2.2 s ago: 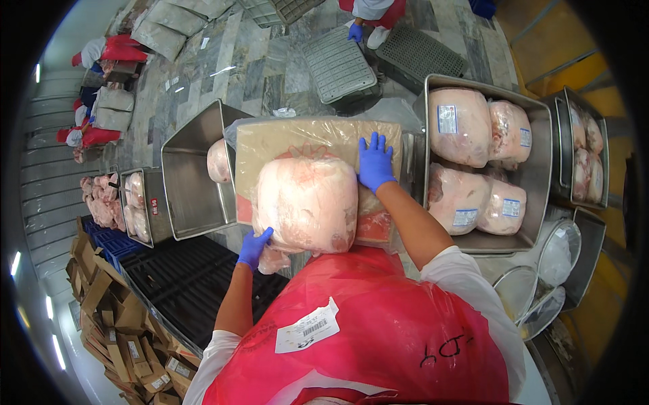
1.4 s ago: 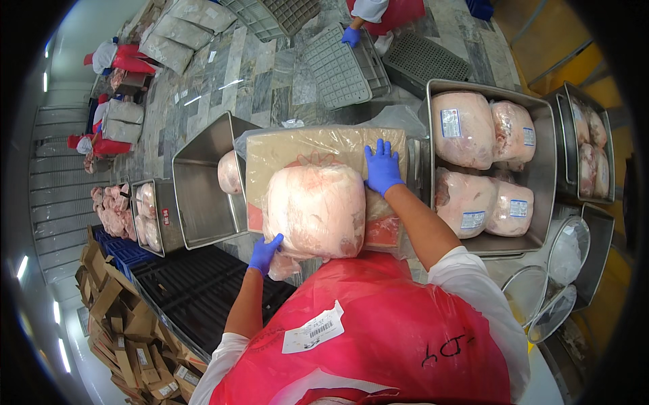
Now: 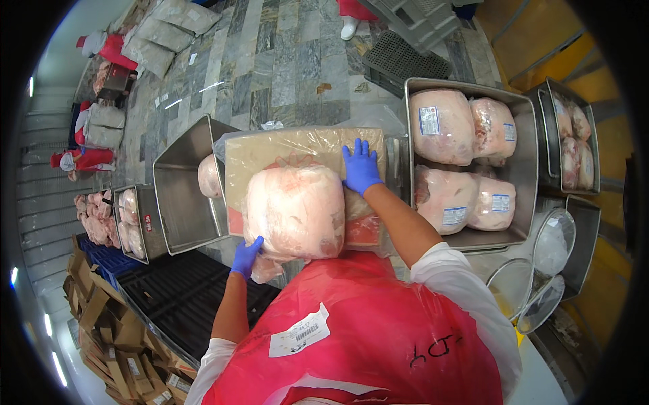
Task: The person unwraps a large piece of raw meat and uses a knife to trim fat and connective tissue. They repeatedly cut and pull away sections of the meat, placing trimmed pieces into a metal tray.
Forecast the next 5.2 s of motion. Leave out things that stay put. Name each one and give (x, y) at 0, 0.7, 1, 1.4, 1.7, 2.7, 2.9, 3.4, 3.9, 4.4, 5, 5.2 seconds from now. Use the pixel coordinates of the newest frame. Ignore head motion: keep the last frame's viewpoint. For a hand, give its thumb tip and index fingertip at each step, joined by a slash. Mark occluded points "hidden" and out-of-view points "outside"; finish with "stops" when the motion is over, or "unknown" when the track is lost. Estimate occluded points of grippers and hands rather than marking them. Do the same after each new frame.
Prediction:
large piece of raw pork: (295, 212) (299, 211) (300, 211) (305, 208) stops
clear plastic meat wrap: (289, 221) (294, 221) (297, 221) (303, 218) (306, 215) (298, 217) stops
left hand: (261, 239)/(261, 243) (263, 239)/(263, 238) (265, 239)/(264, 237) (268, 235)/(264, 231) (275, 234)/(271, 229) (275, 234)/(275, 225) stops
right hand: (349, 170)/(347, 146) (346, 177)/(349, 145) (348, 178)/(350, 145) (353, 177)/(357, 145) (364, 215)/(382, 180) (382, 199)/(392, 188) stops

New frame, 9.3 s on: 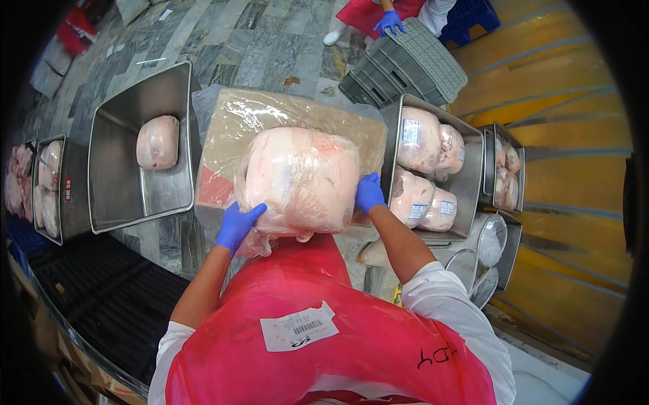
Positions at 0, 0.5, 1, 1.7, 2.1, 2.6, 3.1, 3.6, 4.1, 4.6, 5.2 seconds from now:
clear plastic meat wrap: (294, 190) (294, 190) (291, 190) (282, 198) (287, 197) (284, 206) (284, 229) (278, 227) (267, 206) (289, 198) (284, 199)
left hand: (263, 207)/(255, 200) (263, 208)/(255, 201) (262, 208)/(256, 203) (247, 215)/(252, 222) (269, 235)/(256, 227) (268, 230)/(269, 223) (290, 238)/(286, 241) (267, 230)/(268, 229) (239, 196)/(226, 186) (252, 173)/(252, 184) (243, 172)/(253, 175)
right hand: (360, 191)/(368, 179) (360, 190)/(369, 180) (353, 192)/(367, 176) (317, 203)/(324, 166) (298, 213)/(292, 205) (305, 219)/(308, 213) (305, 231)/(307, 220) (312, 224)/(310, 218) (299, 156)/(310, 145) (336, 179)/(354, 156) (348, 173)/(326, 178)

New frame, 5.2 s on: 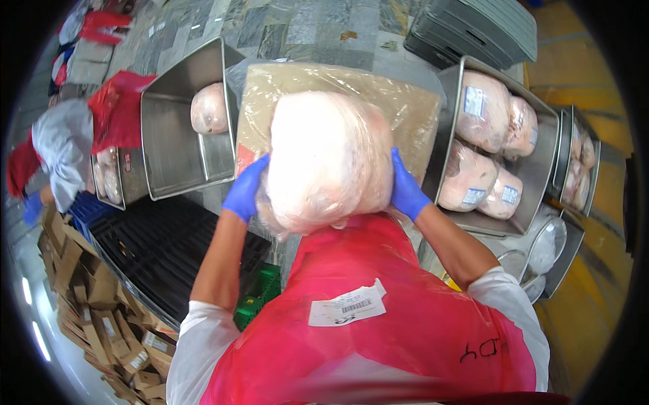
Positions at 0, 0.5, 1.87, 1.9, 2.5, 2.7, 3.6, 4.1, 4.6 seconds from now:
large piece of raw pork: (329, 159) (366, 149) (346, 149) stops
clear plastic meat wrap: (316, 177) (343, 160) (357, 114) (358, 113) (344, 125) (341, 117) (337, 108) (323, 113) (283, 141)
left hand: (271, 153)/(285, 152) (350, 165)/(350, 165) (363, 162)/(336, 117) (354, 152)/(332, 117) (301, 138)/(307, 123) (271, 166)/(277, 152) (299, 128)/(301, 97) (304, 162)/(296, 138) (307, 186)/(287, 147)
right hand: (391, 151)/(369, 152) (434, 142)/(417, 131) (374, 69)/(366, 78) (369, 73)/(362, 78) (415, 91)/(414, 89) (429, 71)/(423, 73) (398, 5)/(394, 18) outside/(350, 17) (176, 52)/(181, 64)

